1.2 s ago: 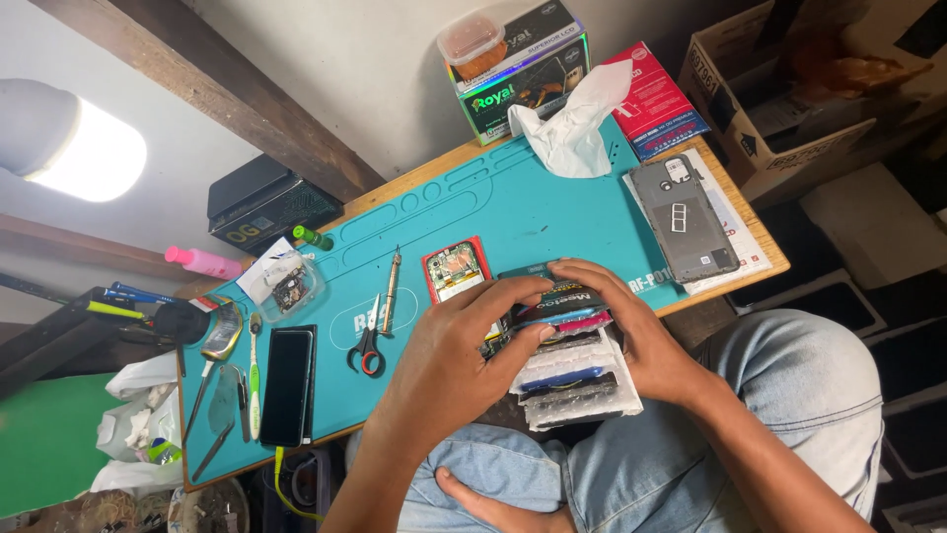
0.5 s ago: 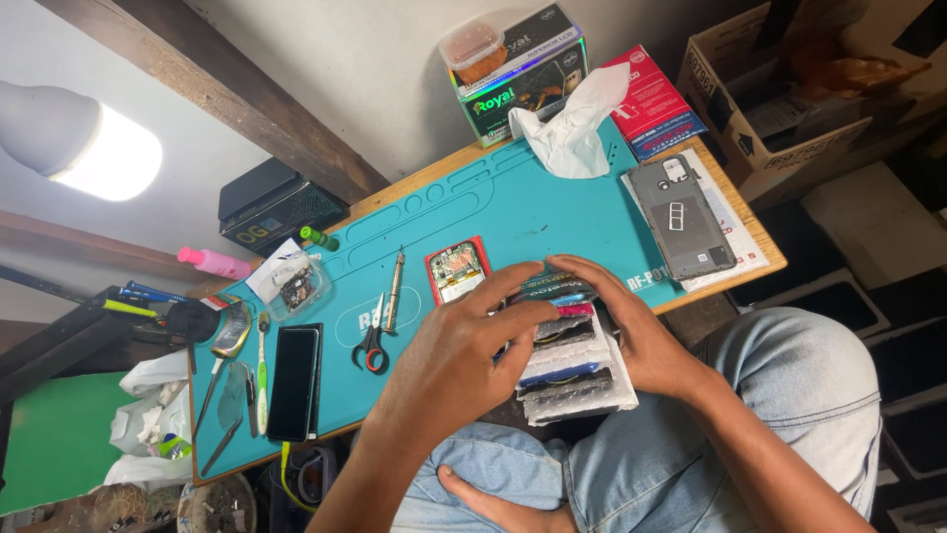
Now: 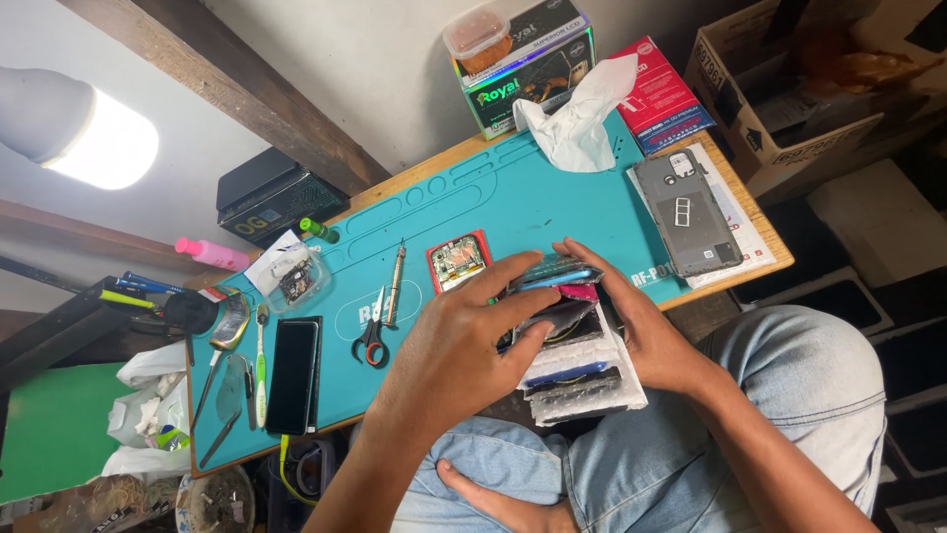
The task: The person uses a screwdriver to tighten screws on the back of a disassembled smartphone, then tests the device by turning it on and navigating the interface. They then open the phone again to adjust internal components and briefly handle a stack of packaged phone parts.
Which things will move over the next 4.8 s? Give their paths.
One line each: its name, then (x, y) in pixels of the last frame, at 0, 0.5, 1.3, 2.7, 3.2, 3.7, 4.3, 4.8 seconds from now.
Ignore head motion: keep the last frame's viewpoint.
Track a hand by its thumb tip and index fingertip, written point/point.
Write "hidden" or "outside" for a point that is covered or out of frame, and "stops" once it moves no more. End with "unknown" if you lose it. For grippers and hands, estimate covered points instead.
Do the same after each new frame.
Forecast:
stack of packaged phone parts: (574, 343) (571, 346) (576, 360) (567, 336) (569, 341) (565, 330) (550, 272) (548, 262)
left hand: (539, 330)/(554, 302) (523, 309)/(540, 286) (532, 333)/(549, 312) (537, 361)/(550, 332) (536, 359)/(553, 346) (547, 371)/(549, 322) (564, 359)/(477, 231) (564, 321)/(497, 227)
right hand: (574, 352)/(571, 243) (573, 360)/(557, 263) (566, 360)/(553, 271) (565, 349)/(550, 258) (564, 347)/(547, 261) (563, 349)/(547, 258) (565, 333)/(569, 245) (535, 316)/(591, 216)

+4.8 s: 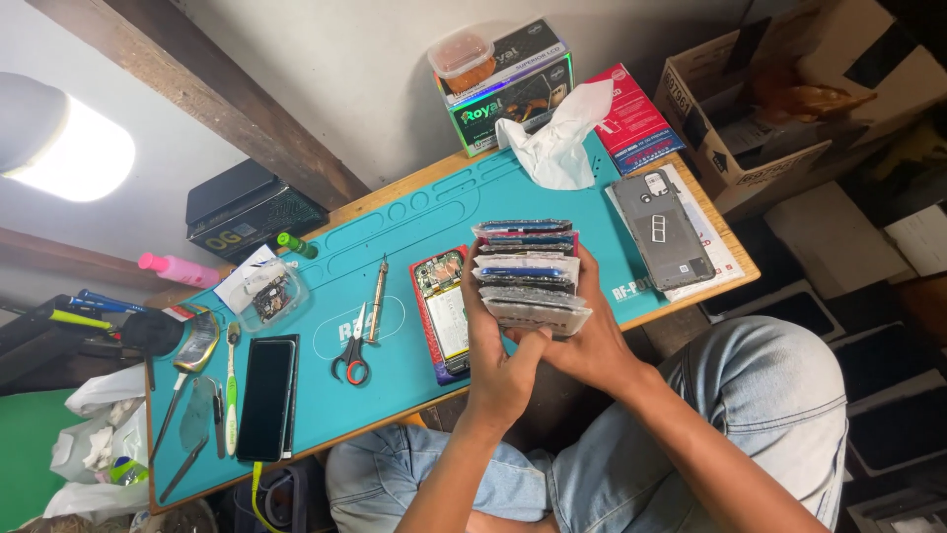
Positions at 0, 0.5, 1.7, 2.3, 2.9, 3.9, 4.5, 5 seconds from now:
stack of packaged phone parts: (528, 277) (608, 151) (635, 235) (621, 261) (561, 269) outside outside outside
left hand: (546, 335)/(478, 243) (528, 242)/(456, 151) (491, 261)/(484, 244) (524, 244)/(513, 246) (207, 328)/(187, 324) (569, 273)/(565, 260) (516, 267)/(507, 261) (517, 276)/(508, 270)
right hand: (516, 330)/(569, 232) (564, 242)/(591, 175) (572, 279)/(613, 248) (551, 297)/(582, 300) (550, 310)/(588, 248) outside outside outside

